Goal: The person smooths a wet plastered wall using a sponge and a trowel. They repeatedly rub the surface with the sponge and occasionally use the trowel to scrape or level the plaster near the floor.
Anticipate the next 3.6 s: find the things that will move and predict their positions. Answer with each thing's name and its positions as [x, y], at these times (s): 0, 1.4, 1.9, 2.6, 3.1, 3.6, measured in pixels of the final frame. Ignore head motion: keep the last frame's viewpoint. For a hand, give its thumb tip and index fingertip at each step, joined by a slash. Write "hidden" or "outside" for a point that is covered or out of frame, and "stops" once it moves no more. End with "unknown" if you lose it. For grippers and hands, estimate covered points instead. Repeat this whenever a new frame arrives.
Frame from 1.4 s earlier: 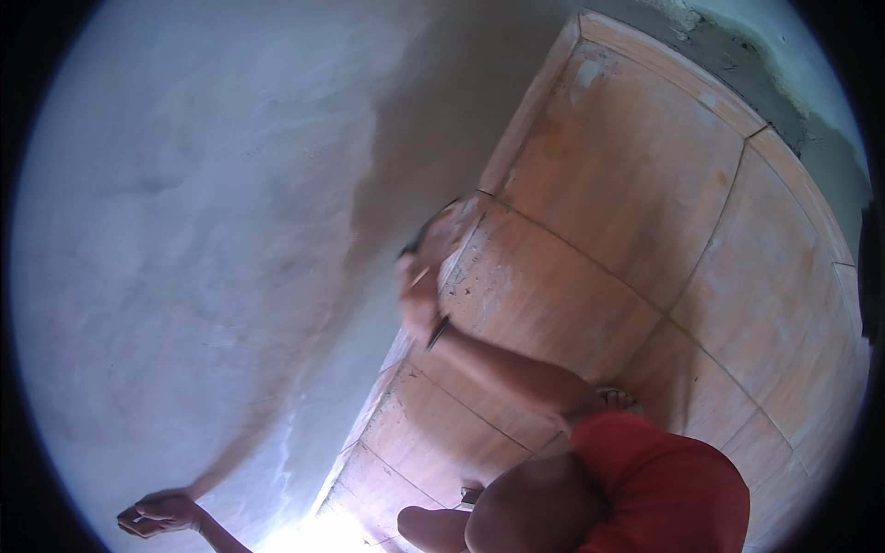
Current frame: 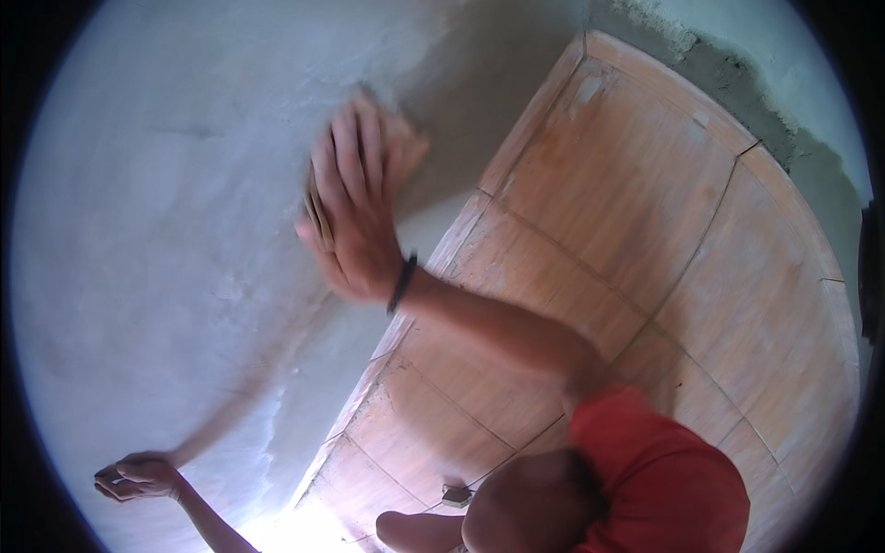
flat square tan sponge pad stained with cement: [382, 155] [453, 184] [410, 248] [381, 210] [528, 86] [373, 202]
right hand: [319, 189]/[353, 109] [414, 198]/[452, 149] [380, 274]/[393, 234] [320, 290]/[331, 231] [493, 94]/[514, 74] [318, 242]/[360, 161]

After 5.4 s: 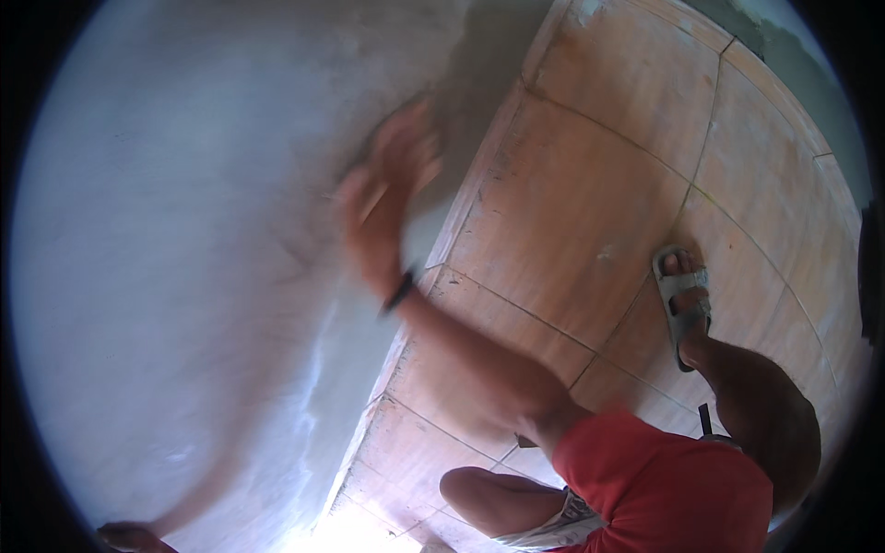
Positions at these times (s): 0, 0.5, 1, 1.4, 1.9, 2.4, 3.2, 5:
flat square tan sponge pad stained with cement: [405, 145] [346, 288] [431, 234] [417, 235] [410, 211] [439, 194] [347, 199] [446, 117]
right hand: [375, 177]/[411, 141] [320, 310]/[338, 245] [412, 237]/[431, 213] [392, 252]/[425, 212] [381, 218]/[413, 185] [436, 180]/[446, 168] [297, 252]/[318, 173] [396, 163]/[417, 115]

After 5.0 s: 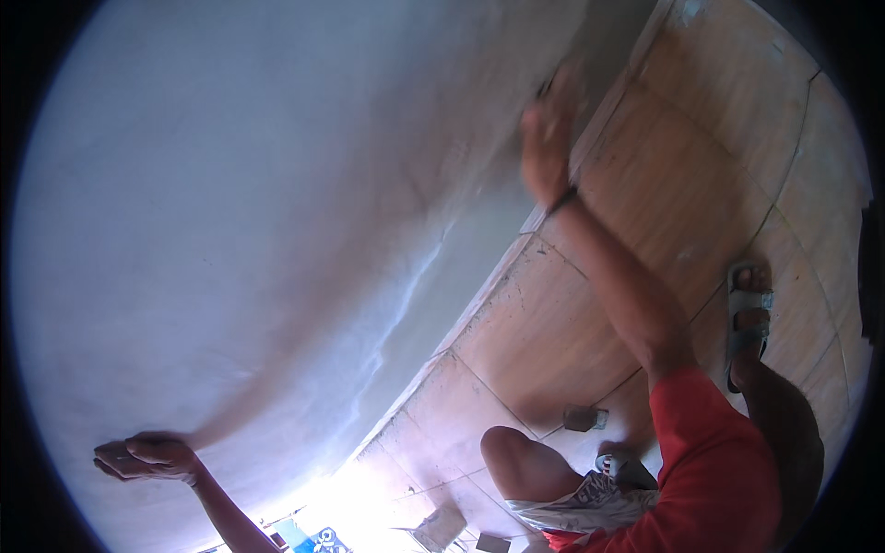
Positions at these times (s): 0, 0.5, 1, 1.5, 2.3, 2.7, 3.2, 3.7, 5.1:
flat square tan sponge pad stained with cement: [559, 94] [564, 80] [449, 309] [430, 257] [503, 199] [517, 174] [566, 105] [598, 72] [429, 323]
left hand: [130, 442]/[101, 446] [122, 447]/[125, 452] [128, 444]/[132, 451] [128, 442]/[130, 448] [117, 435]/[112, 440] [115, 427]/[108, 436] [120, 439]/[109, 428] [129, 444]/[131, 448] unknown
right hand: [509, 129]/[530, 88] [535, 106]/[538, 81] [461, 290]/[474, 283] [390, 293]/[432, 242] [465, 224]/[488, 180] [468, 205]/[495, 166] [521, 114]/[538, 94] [588, 72]/[578, 73] [408, 337]/[431, 309]

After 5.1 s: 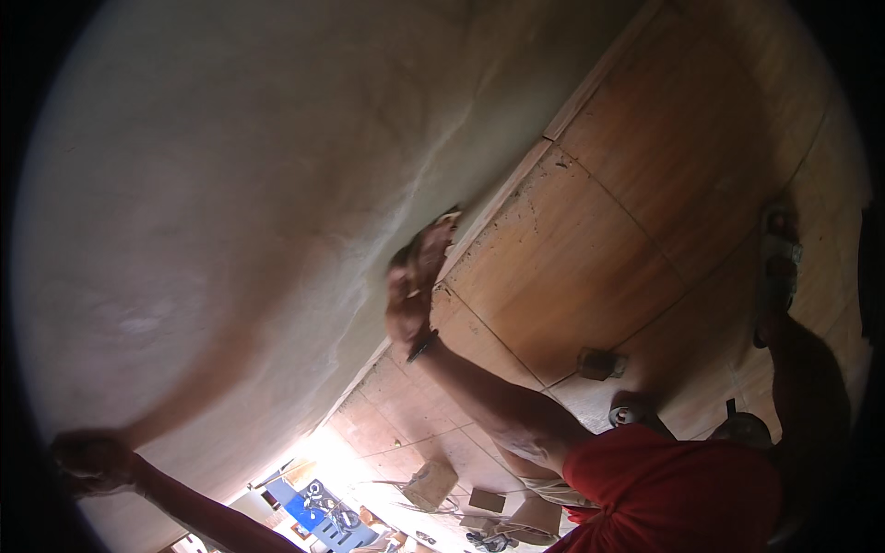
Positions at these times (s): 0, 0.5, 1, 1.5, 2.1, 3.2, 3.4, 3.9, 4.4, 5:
flat square tan sponge pad stained with cement: [431, 242] [418, 230] [424, 144] outside [496, 279] [596, 59] [510, 132] [513, 140] [474, 201] [413, 243]
right hand: [404, 262]/[433, 225] [384, 261]/[422, 206] [361, 216]/[409, 121] [481, 18]/outside [552, 192]/[486, 212] unknown

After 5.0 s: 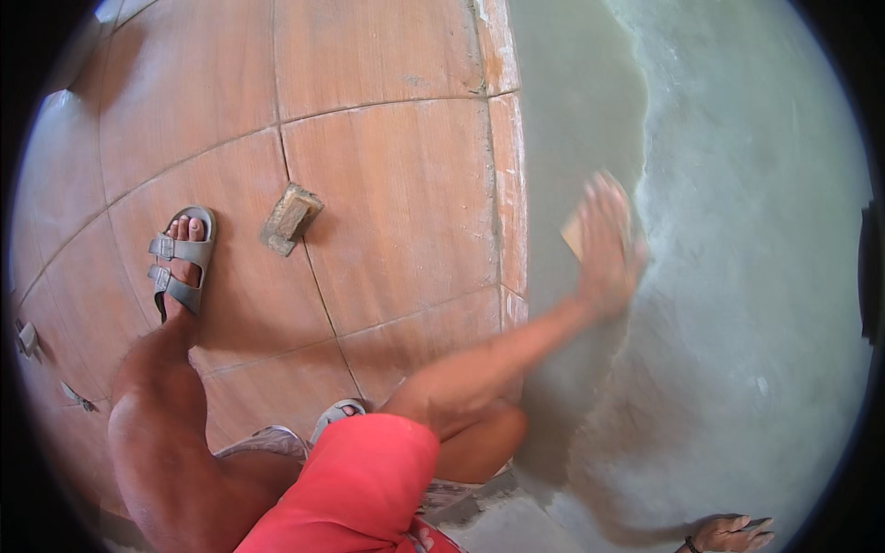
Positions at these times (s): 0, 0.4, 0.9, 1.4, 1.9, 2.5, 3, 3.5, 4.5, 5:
flat square tan sponge pad stained with cement: [593, 221] [630, 226] [624, 298] [596, 241] [553, 172] [600, 90] [663, 205] [651, 278] [708, 301] [569, 292]
left hand: [630, 241]/[601, 194] [670, 259]/[651, 200] [660, 338]/[659, 282] [638, 263]/[619, 212] [594, 177]/[560, 138] [658, 102]/[618, 48] [712, 249]/[706, 178] [673, 316]/[687, 259] [712, 362]/[751, 308] [576, 329]/[575, 285]
right hand: [746, 516]/[766, 522] [751, 515]/[776, 514] [754, 514]/[776, 515] [756, 510]/[779, 510] [749, 508]/[771, 514] [750, 511]/[776, 511] [749, 517]/[774, 518] [752, 517]/[774, 518] [752, 514]/[774, 515] [737, 451]/[769, 437]

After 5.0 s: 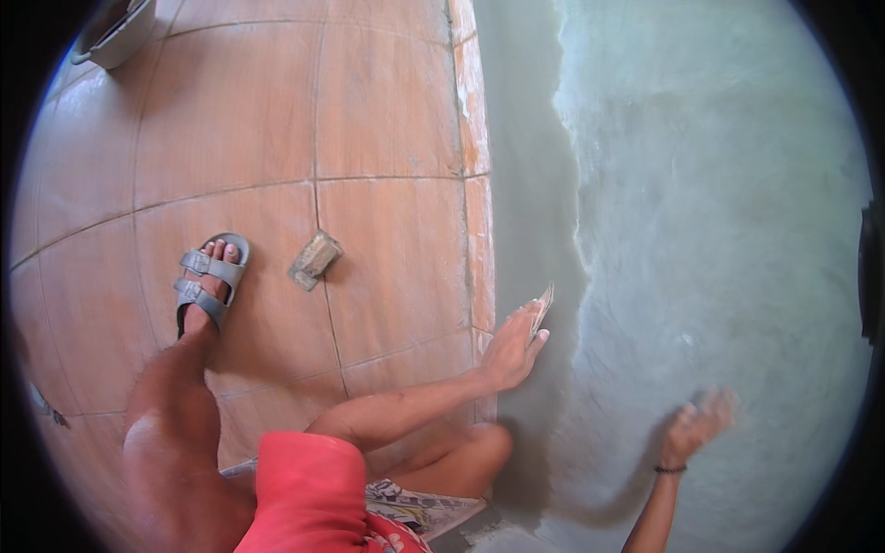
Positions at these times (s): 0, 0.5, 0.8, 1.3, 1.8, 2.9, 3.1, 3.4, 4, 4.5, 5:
flat square tan sponge pad stained with cement: [534, 314] [468, 285] [503, 267] [553, 141] [99, 243] [90, 295] [90, 295] [90, 295] [90, 295] [96, 290] [77, 307]
small rectangular trowel with wooden handle: [314, 260] [314, 260] [314, 260] [314, 260] [314, 260] [314, 260] [314, 260] [314, 260] [314, 260] [322, 261] [243, 199]
left hand: [543, 334]/[538, 306] [476, 298]/[469, 281] [511, 282]/[503, 266] [539, 157]/[518, 148] [95, 233]/[99, 233] [105, 342]/[98, 362] [110, 353]/[101, 373] [113, 368]/[105, 388] [125, 349]/[104, 364] [106, 310]/[102, 330] [90, 330]/[88, 343]
right hand: [691, 407]/[715, 388] [570, 252]/[573, 219] [575, 259]/[578, 228] [662, 254]/[682, 220] [578, 283]/[571, 254] [621, 352]/[617, 319] [662, 342]/[662, 309] [619, 337]/[624, 312] [471, 338]/[458, 315] [331, 255]/[348, 227] [277, 183]/[266, 170]

